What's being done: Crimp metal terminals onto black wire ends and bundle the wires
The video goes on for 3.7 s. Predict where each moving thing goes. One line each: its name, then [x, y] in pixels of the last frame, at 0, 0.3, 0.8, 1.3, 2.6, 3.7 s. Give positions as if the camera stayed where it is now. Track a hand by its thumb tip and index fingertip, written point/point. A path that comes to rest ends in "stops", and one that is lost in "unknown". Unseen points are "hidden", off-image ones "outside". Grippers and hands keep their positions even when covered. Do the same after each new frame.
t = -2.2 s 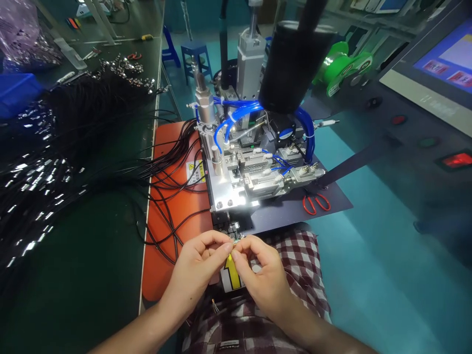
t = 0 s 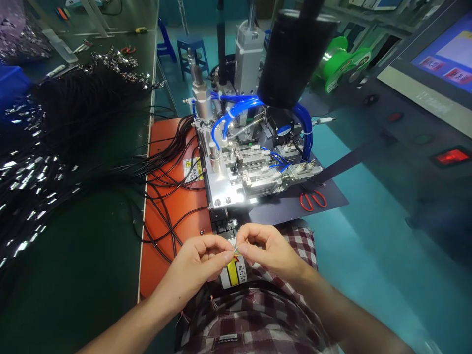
black cable with stripped wire ends: [235, 251] [234, 251] [235, 251] [232, 247] [232, 222] [233, 222]
left hand: [236, 251]/[233, 258] [234, 248]/[233, 255] [236, 252]/[233, 257] [235, 246]/[231, 253] [218, 231]/[233, 222] [221, 229]/[232, 222]
right hand: [236, 246]/[240, 250] [238, 246]/[242, 250] [238, 246]/[241, 252] [237, 245]/[238, 249] [238, 217]/[241, 224] [240, 218]/[242, 226]

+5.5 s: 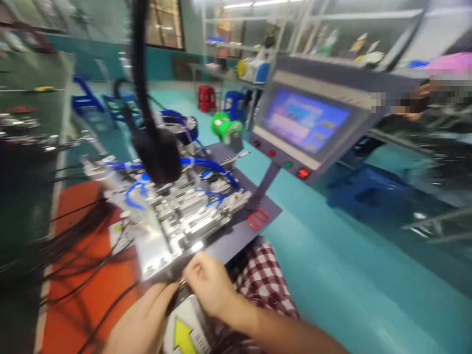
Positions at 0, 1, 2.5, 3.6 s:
black cable with stripped wire ends: [181, 282] [181, 287] [178, 291] [104, 322]
left hand: [164, 308]/[177, 289] [159, 309]/[176, 292] [157, 318]/[177, 293] outside/[145, 325]
right hand: [184, 272]/[185, 279] [188, 273]/[193, 284] [179, 277]/[189, 287] [192, 266]/[193, 280]

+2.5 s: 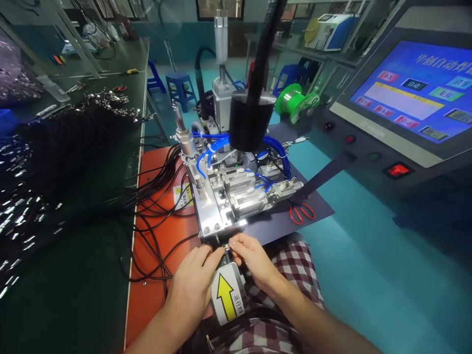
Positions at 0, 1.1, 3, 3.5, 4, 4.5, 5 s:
black cable with stripped wire ends: [225, 249] [173, 250] hidden hidden hidden hidden hidden
black cable with stripped wire ends: hidden hidden hidden hidden hidden [225, 280] [229, 266]
left hand: [210, 263]/[225, 249] [185, 294]/[199, 264] unknown
right hand: [228, 238]/[234, 249] [240, 233]/[238, 244] unknown

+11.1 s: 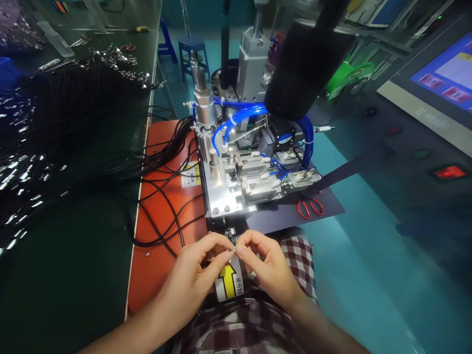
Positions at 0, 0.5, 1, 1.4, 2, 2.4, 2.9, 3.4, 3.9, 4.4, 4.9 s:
black cable with stripped wire ends: [234, 251] [232, 231] stops
left hand: [230, 251]/[232, 253] [218, 240]/[230, 233] [219, 242]/[230, 233] [221, 241]/[231, 232] [220, 242]/[231, 231] stops
right hand: [237, 243]/[242, 252] [237, 227]/[241, 235] [238, 227]/[242, 236] [237, 226]/[242, 235] [237, 226]/[241, 235] [238, 227]/[241, 235] [237, 227]/[240, 234] [241, 227]/[242, 236] [242, 225]/[243, 232] [240, 222]/[241, 230] [237, 224]/[238, 231]

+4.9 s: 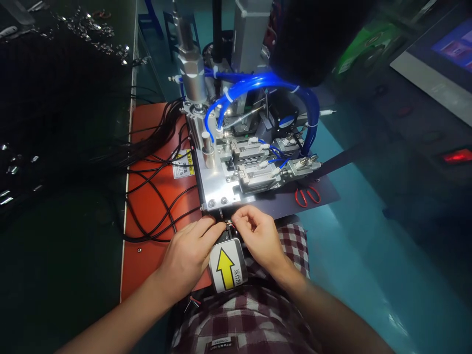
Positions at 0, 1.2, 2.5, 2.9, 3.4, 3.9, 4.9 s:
black cable with stripped wire ends: hidden hidden hidden hidden hidden [186, 279] [247, 249]
left hand: [213, 235]/[226, 225] [209, 240]/[223, 226] [207, 241]/[223, 227] [180, 263]/[194, 235] [184, 257]/[193, 231] [157, 271]/[182, 267] [241, 253]/[245, 261]
right hand: [234, 216]/[235, 223] [235, 215]/[237, 226] [232, 215]/[236, 226] [232, 216]/[236, 227] [251, 211]/[246, 223] [260, 212]/[258, 224] [260, 231]/[252, 246]

